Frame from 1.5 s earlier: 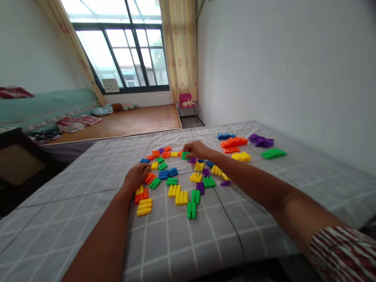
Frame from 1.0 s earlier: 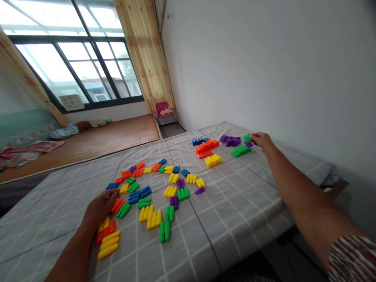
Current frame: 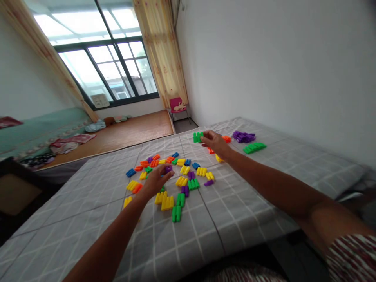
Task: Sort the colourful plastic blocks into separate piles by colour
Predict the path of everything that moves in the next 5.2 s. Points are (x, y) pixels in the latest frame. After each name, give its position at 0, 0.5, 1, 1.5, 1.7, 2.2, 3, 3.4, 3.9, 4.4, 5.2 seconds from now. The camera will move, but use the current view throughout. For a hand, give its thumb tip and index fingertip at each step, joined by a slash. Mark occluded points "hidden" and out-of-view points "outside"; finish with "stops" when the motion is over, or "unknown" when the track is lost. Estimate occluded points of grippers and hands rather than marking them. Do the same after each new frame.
green plastic block: (198, 137) (257, 155) stops
purple plastic block: (168, 168) (153, 175) (166, 181) (169, 180) (169, 180) (168, 179) (168, 179) (168, 179) (168, 179) (168, 179) hidden
blue plastic block: (130, 173) (130, 173) (130, 173) (130, 173) (130, 173) (130, 173) (132, 174) (160, 163) (203, 159) (218, 132) (219, 134)
green three-peg plastic block: (193, 184) (193, 184) (193, 184) (189, 180) (191, 177) (187, 179) stops
green two-peg plastic block: (176, 214) (176, 214) (176, 214) (175, 202) (172, 189) (167, 194) stops
left hand: (175, 172)/(173, 169) (160, 178)/(156, 175) (173, 183)/(174, 178) (182, 205)/(184, 187) (175, 191)/(175, 181) (146, 219)/(147, 211) (132, 173)/(132, 170) (161, 162)/(161, 155) (200, 167)/(194, 157) (170, 198)/(171, 193) (172, 184)/(177, 178)
right hand: (200, 139)/(201, 136) (256, 152)/(261, 155) (233, 146)/(234, 148) (196, 184)/(186, 177) (194, 178)/(188, 173) (192, 183)/(186, 179) (202, 185)/(196, 181) (198, 173)/(189, 165) (207, 164)/(197, 157) (220, 136)/(217, 134) (193, 162)/(192, 162)

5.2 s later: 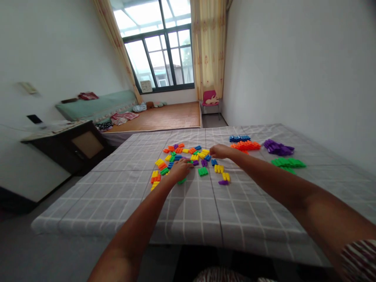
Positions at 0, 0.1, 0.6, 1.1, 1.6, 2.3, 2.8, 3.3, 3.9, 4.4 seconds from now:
blue plastic block: (214, 162) (214, 162) (222, 157) (253, 130) (243, 137) hidden hidden hidden hidden hidden
green plastic block: hidden hidden hidden hidden hidden hidden hidden (167, 159) (239, 145) (300, 169)
yellow plastic block: (171, 175) (171, 175) (171, 175) (171, 175) (171, 175) (171, 175) (177, 169) stops
left hand: (189, 171)/(195, 168) (188, 167)/(193, 164) (195, 171)/(199, 169) (194, 170)/(199, 169) (191, 167)/(196, 165) (161, 161)/(165, 155) (161, 161)/(165, 156) (160, 160)/(164, 156) (166, 159)/(169, 155) (172, 160)/(176, 157)
right hand: (213, 159)/(211, 158) (212, 161)/(213, 160) (222, 163)/(217, 154) (250, 136)/(250, 130) (246, 136)/(240, 132) (181, 173)/(179, 170) (184, 168)/(186, 165) (171, 159)/(167, 158) (241, 149)/(241, 144) (301, 169)/(303, 169)

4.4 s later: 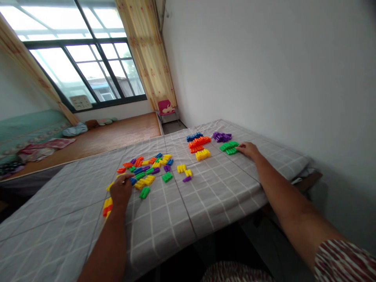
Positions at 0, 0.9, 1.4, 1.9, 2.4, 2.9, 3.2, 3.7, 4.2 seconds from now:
green plastic block: (236, 149) (231, 153) (228, 156) hidden hidden hidden hidden hidden hidden
green three-peg plastic block: (167, 177) (167, 177) (166, 180) (215, 141) (231, 151) (228, 153) stops
left hand: (128, 179)/(133, 175) (140, 182)/(147, 178) (143, 182)/(149, 179) (143, 182)/(148, 180) (144, 181)/(148, 179) (137, 182)/(144, 174) (124, 183)/(129, 173) (127, 182)/(133, 173) (145, 177)/(145, 171)
right hand: (237, 148)/(238, 149) (221, 142)/(221, 139) (165, 186)/(164, 180) (212, 146)/(211, 140) (228, 154)/(227, 148) (187, 161)/(185, 158) (155, 172)/(152, 171) (153, 171)/(151, 168) (149, 161)/(155, 157)

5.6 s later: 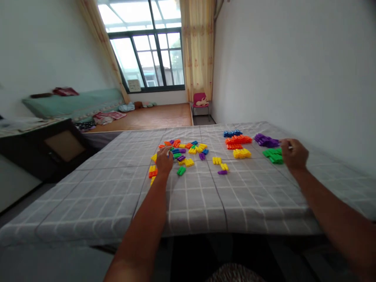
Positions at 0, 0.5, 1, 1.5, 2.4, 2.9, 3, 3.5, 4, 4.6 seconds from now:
green plastic block: (177, 156) (174, 157) (179, 152) (261, 138) (282, 151) hidden hidden hidden hidden hidden
green two-peg plastic block: (182, 171) (182, 171) (182, 171) (182, 171) (182, 171) (182, 171) (181, 172) (187, 164) (190, 165) (190, 165)
yellow plastic block: (189, 162) (189, 162) (189, 162) (189, 162) (189, 162) (189, 162) (189, 162) (189, 162) (189, 162) (198, 158)
left hand: (170, 152)/(173, 148) (157, 153)/(161, 147) (163, 152)/(167, 148) (170, 153)/(174, 150) (171, 154)/(176, 151) (161, 153)/(165, 149) (158, 152)/(162, 148) (168, 165)/(170, 159) (183, 161)/(185, 157) (186, 161)/(188, 158)
right hand: (282, 141)/(278, 141) (178, 157)/(179, 156) (182, 155)/(178, 150) (260, 143)/(258, 136) (286, 154)/(283, 146) (193, 171)/(189, 168) (184, 175)/(180, 170) (188, 169)/(186, 164) (202, 151)/(199, 149) (197, 163)/(196, 159)

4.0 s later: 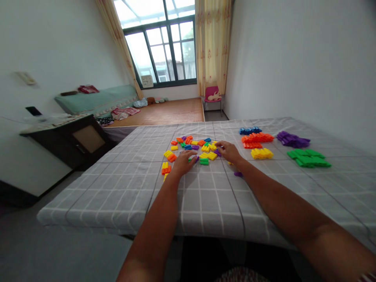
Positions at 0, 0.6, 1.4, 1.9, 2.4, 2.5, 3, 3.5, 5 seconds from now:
yellow plastic block: (211, 156) (212, 157) (216, 142) (287, 150) (275, 153) stops
yellow plastic block: (204, 156) (204, 156) (194, 153) (200, 155) (201, 153) (204, 155) (210, 163) (258, 133) hidden
left hand: (196, 158)/(198, 155) (199, 159)/(201, 156) (192, 150)/(190, 148) (198, 153)/(198, 149) (201, 154)/(199, 149) (205, 158)/(203, 150) (208, 166)/(208, 153) (205, 159)/(205, 155) (205, 167)/(206, 162)
right hand: (216, 149)/(213, 147) (211, 162)/(209, 157) (213, 148)/(210, 138) (282, 151)/(282, 148) (278, 157)/(275, 149) (277, 150)/(273, 144) (212, 169)/(204, 160) (258, 138)/(259, 129) (222, 145)/(217, 141)

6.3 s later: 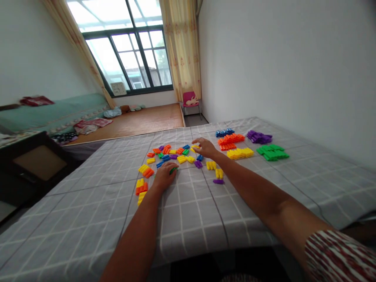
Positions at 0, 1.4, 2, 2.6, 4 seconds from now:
yellow plastic block: (194, 148) (240, 148) (238, 150) (238, 150) hidden
yellow plastic block: (190, 159) (190, 159) (190, 159) (198, 168) (231, 153)
right hand: (194, 148)/(192, 144) (238, 148)/(237, 146) (197, 161)/(195, 156) (199, 165)/(196, 164) (232, 153)/(228, 149)

